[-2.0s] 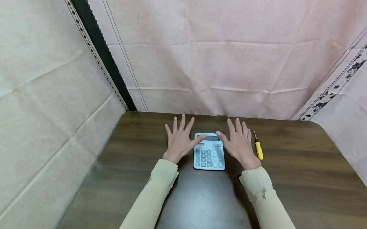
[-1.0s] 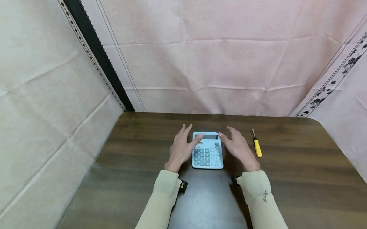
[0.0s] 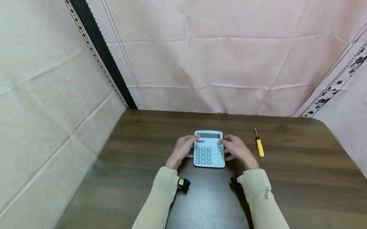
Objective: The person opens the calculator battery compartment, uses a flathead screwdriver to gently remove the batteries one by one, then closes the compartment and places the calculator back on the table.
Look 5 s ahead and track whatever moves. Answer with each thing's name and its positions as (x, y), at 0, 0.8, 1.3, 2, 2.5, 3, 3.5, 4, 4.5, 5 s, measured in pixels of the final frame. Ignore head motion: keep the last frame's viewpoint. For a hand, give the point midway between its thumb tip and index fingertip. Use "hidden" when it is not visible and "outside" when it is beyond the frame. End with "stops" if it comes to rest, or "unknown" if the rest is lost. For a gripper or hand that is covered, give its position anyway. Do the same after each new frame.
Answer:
light blue calculator: (209, 149) (209, 148) (208, 145) (209, 141) (209, 139) (209, 137) stops
left hand: (196, 136) (195, 137) (194, 137) (194, 135) (194, 133) (194, 131) (194, 131) (194, 128) stops
right hand: (221, 140) (221, 141) (221, 139) (222, 135) (223, 134) (224, 131) stops

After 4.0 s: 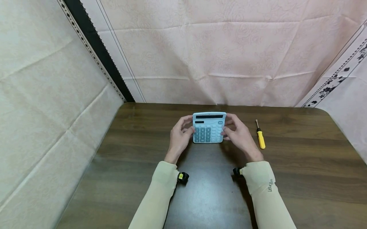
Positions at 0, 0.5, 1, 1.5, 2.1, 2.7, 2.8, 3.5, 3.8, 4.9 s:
light blue calculator: (209, 128) (209, 128) (208, 128) (208, 129) (208, 129) (208, 137) stops
left hand: (192, 121) (191, 118) (191, 120) (191, 120) (193, 122) (196, 128) (197, 130) (197, 132) stops
right hand: (223, 121) (225, 121) (223, 122) (223, 122) (224, 121) (219, 129) (219, 130) (217, 133) stops

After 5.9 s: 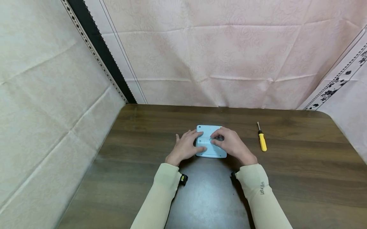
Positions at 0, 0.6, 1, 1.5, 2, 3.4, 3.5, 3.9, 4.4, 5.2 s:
light blue battery cover: (211, 144) (211, 143) (211, 144) (211, 144) (211, 144) (213, 140) (214, 139) (221, 138) (230, 138) (236, 144)
right hand: (210, 140) (210, 141) (210, 141) (210, 141) (210, 141) (214, 136) (215, 135) (222, 134) (229, 134) (234, 139)

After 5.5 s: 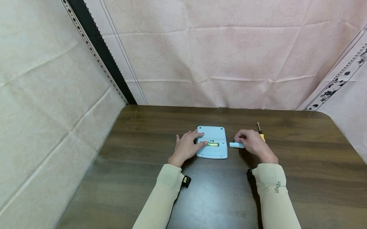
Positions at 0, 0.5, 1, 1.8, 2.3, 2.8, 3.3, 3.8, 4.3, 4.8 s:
yellow-handled screwdriver: (261, 135) (261, 135) (262, 137) (262, 139) (261, 139) (258, 134) (260, 127) (260, 123) (259, 125) (256, 125)
right hand: (235, 140) (236, 141) (243, 135) (260, 138) (259, 148) (261, 143) (263, 128) (261, 120) (260, 119) (257, 118)

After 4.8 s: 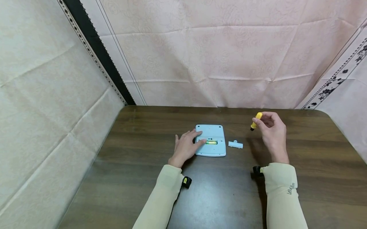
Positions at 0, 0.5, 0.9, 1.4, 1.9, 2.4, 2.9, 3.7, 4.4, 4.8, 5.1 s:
yellow-handled screwdriver: (255, 124) (243, 122) (232, 125) (226, 127) (227, 127) (230, 127) (233, 126) (234, 126) (220, 129) (222, 128) (230, 126)
right hand: (256, 117) (244, 116) (233, 119) (228, 121) (229, 122) (233, 122) (237, 122) (238, 122) (220, 126) (222, 124) (232, 121)

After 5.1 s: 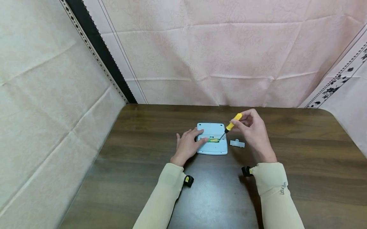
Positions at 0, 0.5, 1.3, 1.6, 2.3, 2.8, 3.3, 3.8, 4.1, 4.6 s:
yellow-handled screwdriver: (232, 125) (235, 125) (235, 123) (243, 120) (256, 119) (258, 121) (262, 125) (259, 131) (257, 134) (257, 134)
right hand: (234, 120) (239, 119) (239, 117) (247, 114) (260, 114) (263, 118) (266, 123) (261, 130) (259, 133) (257, 134)

